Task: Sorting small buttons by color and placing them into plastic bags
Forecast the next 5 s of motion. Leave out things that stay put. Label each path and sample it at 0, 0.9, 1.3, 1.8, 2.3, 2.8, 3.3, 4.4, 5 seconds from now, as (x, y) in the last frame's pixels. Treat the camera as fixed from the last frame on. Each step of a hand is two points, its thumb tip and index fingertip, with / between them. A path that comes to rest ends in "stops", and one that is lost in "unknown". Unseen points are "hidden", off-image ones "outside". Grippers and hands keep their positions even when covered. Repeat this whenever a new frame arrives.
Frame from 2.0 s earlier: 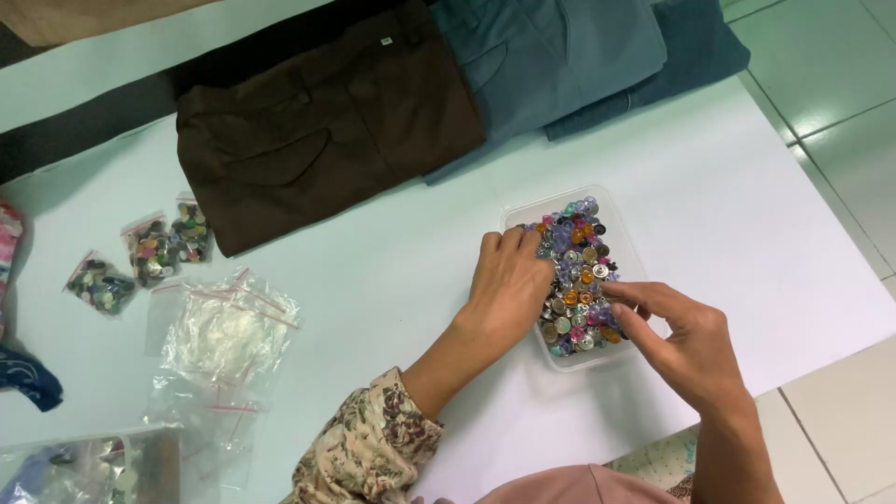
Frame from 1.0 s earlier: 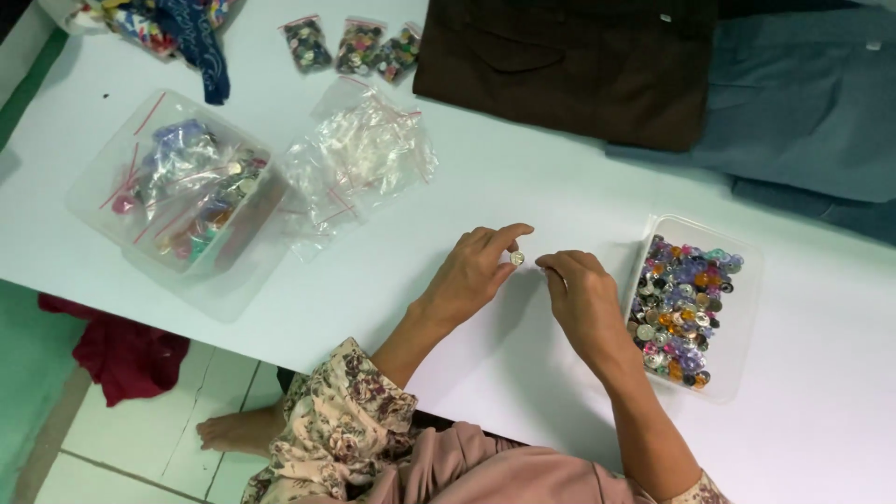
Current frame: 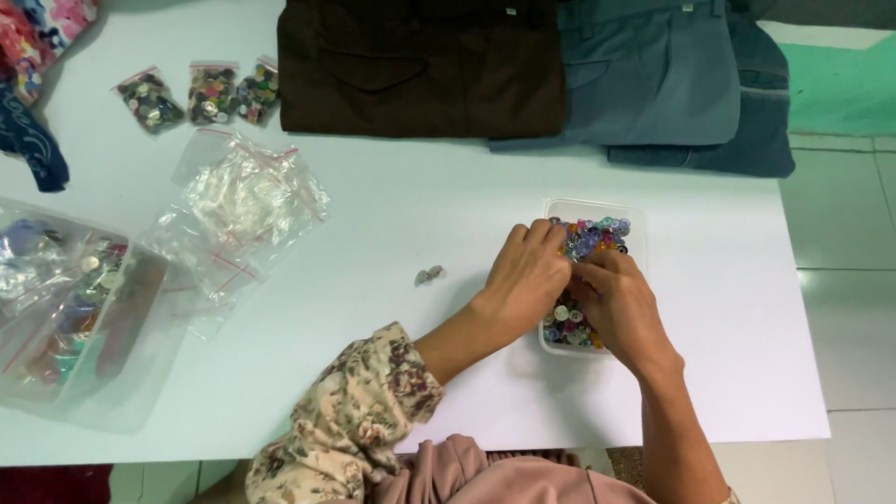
silver metal button: hidden hidden (590, 277) (457, 306) (439, 293) stops
left hand: (550, 272)/(553, 271) (559, 270)/(560, 260) (560, 283)/(558, 274) (426, 304)/(425, 302) (424, 294)/(423, 290) (442, 287)/(444, 279) (554, 296)/(554, 300) (558, 287)/(573, 279) (567, 289)/(578, 276)
right hand: (577, 287)/(570, 272) (586, 259)/(588, 248) (599, 282)/(588, 273) (465, 311)/(454, 299) (451, 296)/(443, 284) (476, 329)/(464, 310) (594, 332)/(600, 318) (588, 322)/(594, 311) (598, 309)/(599, 291)

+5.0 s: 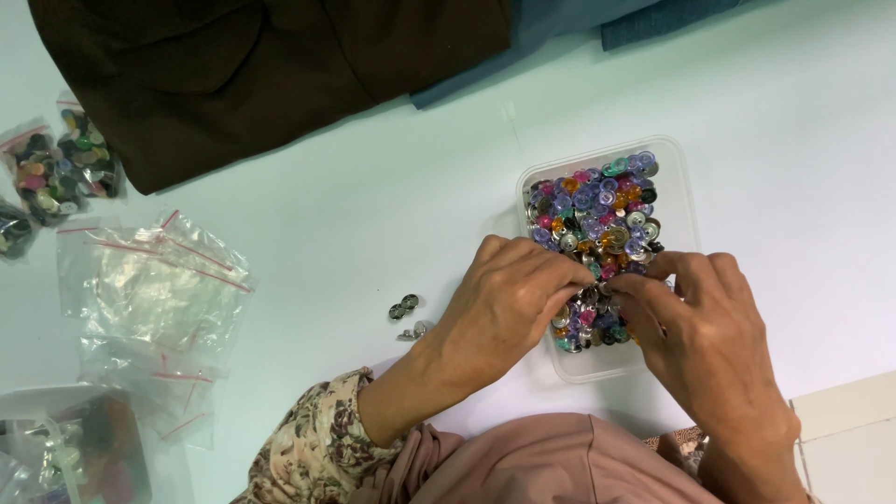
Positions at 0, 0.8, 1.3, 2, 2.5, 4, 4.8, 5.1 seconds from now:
silver metal button: hidden (452, 300) (381, 290) stops
silver metal button: hidden (554, 306) (397, 281) (389, 277) stops
left hand: (575, 295)/(585, 283) (445, 305)/(447, 296) (376, 294)/(372, 292) (422, 314)/(417, 305) (541, 283)/(541, 281) (540, 253)/(553, 266) (558, 263)/(569, 273) (571, 263)/(576, 271)
right hand: (626, 296)/(621, 277) (569, 312)/(567, 299) (415, 277)/(408, 269) (486, 319)/(467, 300) (573, 293)/(569, 265) (644, 286)/(638, 255) (668, 229)/(659, 216) (641, 233)/(633, 215)

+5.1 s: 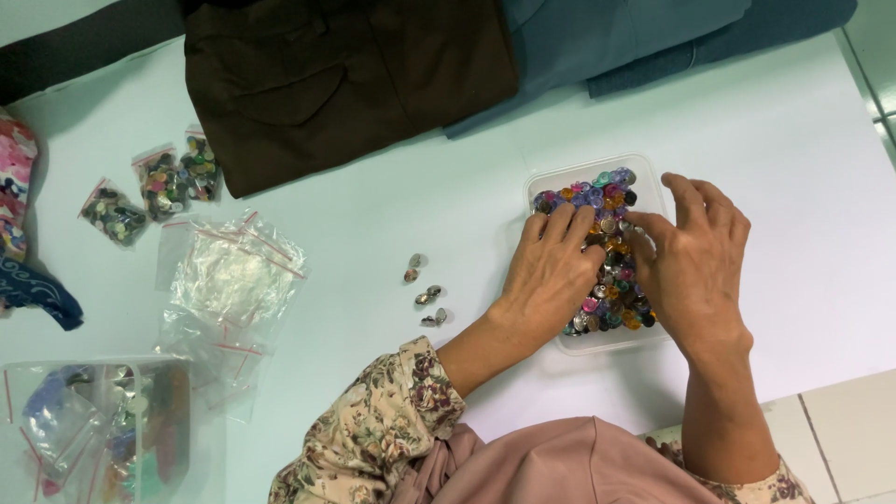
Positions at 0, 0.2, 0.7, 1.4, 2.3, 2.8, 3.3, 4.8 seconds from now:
silver metal button: hidden hidden hidden (501, 326) (446, 356) (436, 356) (428, 347) (428, 347)
silver metal button: hidden hidden hidden (598, 303) (463, 352) (453, 353) (443, 343) (443, 343)
left hand: (578, 258)/(582, 265) (581, 263)/(580, 265) (583, 278)/(576, 277) (485, 334)/(480, 329) (426, 361)/(421, 354) (431, 369)/(431, 350) (577, 379)/(574, 357) (604, 306)/(579, 281)
right hand: (637, 234)/(629, 218) (630, 265)/(630, 250) (645, 269)/(644, 257) (600, 316)/(605, 300) (464, 350)/(459, 344) (469, 366)/(460, 349) (600, 377)/(593, 349) (651, 294)/(607, 260)

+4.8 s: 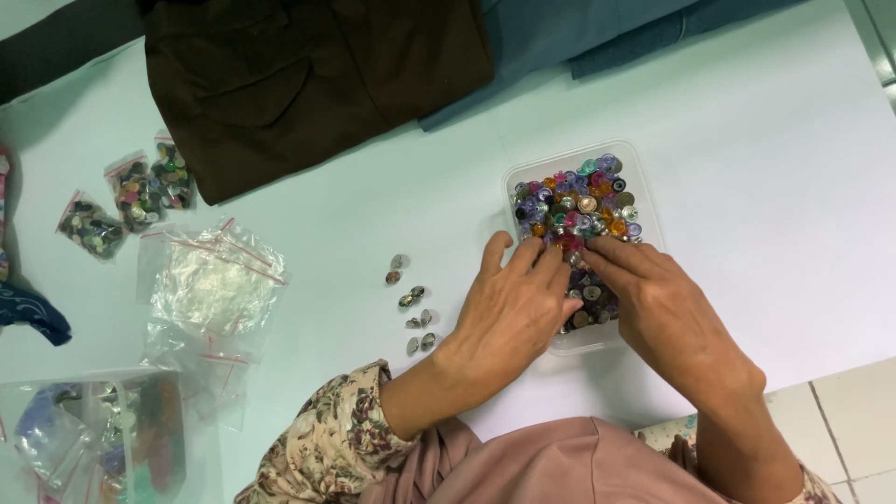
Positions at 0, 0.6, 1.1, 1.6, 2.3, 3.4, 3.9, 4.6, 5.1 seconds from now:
silver metal button: hidden hidden hidden hidden hidden (388, 231) (365, 237) (371, 247) (371, 247)
silver metal button: hidden hidden hidden (612, 311) (585, 323) (396, 227) (390, 235) stops
left hand: (583, 298)/(557, 273) (548, 258)/(560, 258) (539, 258)/(558, 260) (586, 254)/(590, 263) (562, 285)/(559, 276) (368, 237)/(363, 232) (352, 255)/(350, 235) (236, 416)/(211, 408) (237, 408)/(216, 400)
right hand: (633, 283)/(586, 249) (601, 270)/(596, 262) (595, 275)/(601, 286) (615, 316)/(629, 306) (589, 328)/(597, 317) (394, 228)/(398, 225) (382, 235)/(381, 215) (252, 362)/(253, 338) (250, 361)/(263, 355)

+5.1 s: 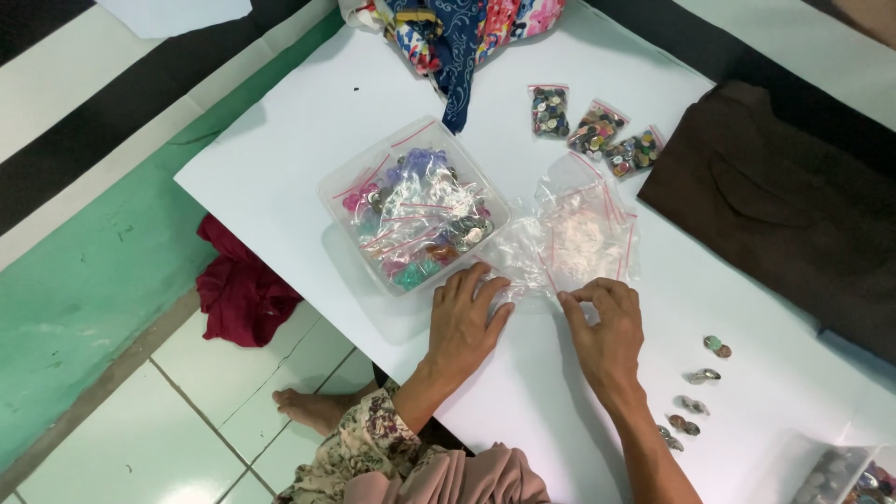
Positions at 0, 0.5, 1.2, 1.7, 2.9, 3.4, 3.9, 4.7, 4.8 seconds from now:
small clear zip bag with red seal: (539, 291) (635, 339) (739, 355) (715, 376) (686, 346) (685, 342) (690, 347) (684, 347) (683, 347)
silver metal button: (711, 343) (711, 343) (711, 343) (711, 343) (712, 339) (722, 349) (693, 346) hidden hidden
left hand: (511, 305)/(504, 282) (606, 348)/(603, 296) (733, 363)/(724, 354) (726, 383)/(716, 369) (693, 386)/(712, 328) (689, 381)/(707, 324) (692, 383)/(714, 331) (686, 383)/(708, 331) (685, 383)/(707, 330)
right hand: (564, 296)/(572, 303) (692, 368)/(687, 358) (756, 392)/(777, 375) (727, 390)/(734, 395) (715, 348)/(730, 341) (721, 353)/(728, 347) (731, 361)/(731, 351) (696, 380)/(704, 368) (695, 379)/(704, 367)

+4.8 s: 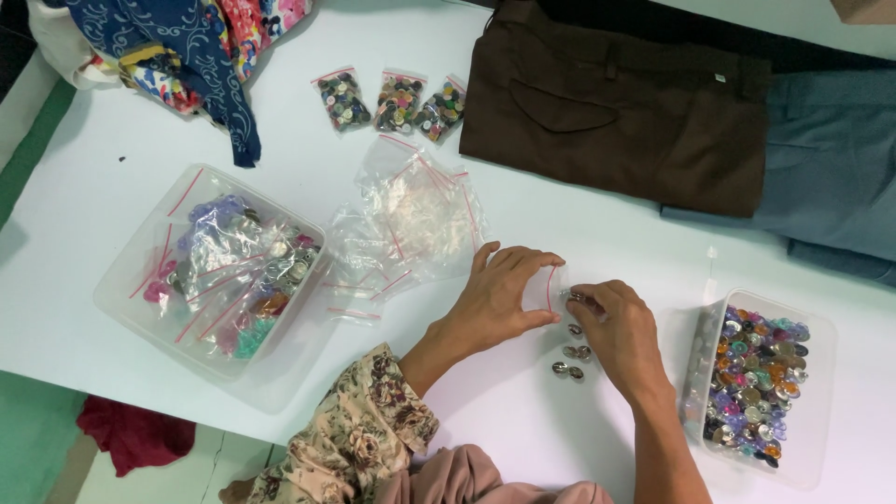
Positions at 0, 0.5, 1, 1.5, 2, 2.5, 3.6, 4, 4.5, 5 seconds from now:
small clear zip bag with red seal: (543, 288) (546, 289) (547, 290) (547, 292) (548, 298) stops
silver metal button: (574, 330) (574, 330) (574, 330) (575, 312) (571, 296) hidden hidden hidden hidden hidden
silver metal button: hidden hidden (583, 322) (580, 312) (576, 301) hidden hidden hidden hidden hidden
silver metal button: (570, 351) (570, 351) (570, 351) (570, 351) (570, 351) (570, 351) (579, 318) hidden hidden hidden
silver metal button: (584, 351) (584, 351) (584, 351) (584, 351) (584, 351) (584, 351) (584, 320) hidden hidden hidden
left hand: (558, 320)/(559, 262) (558, 320)/(560, 264) (558, 320)/(560, 263) (556, 322)/(559, 264) (560, 328)/(562, 271) (557, 328)/(562, 269) (558, 333)/(563, 277) stops
right hand: (572, 308)/(576, 293) (566, 304)/(570, 284) (581, 337)/(583, 316) (581, 319)/(576, 307) (578, 306)/(576, 292) (584, 305)/(580, 294) (585, 322)/(585, 313) (580, 312)/(584, 304) (566, 379)/(560, 349) (549, 372)/(541, 360)

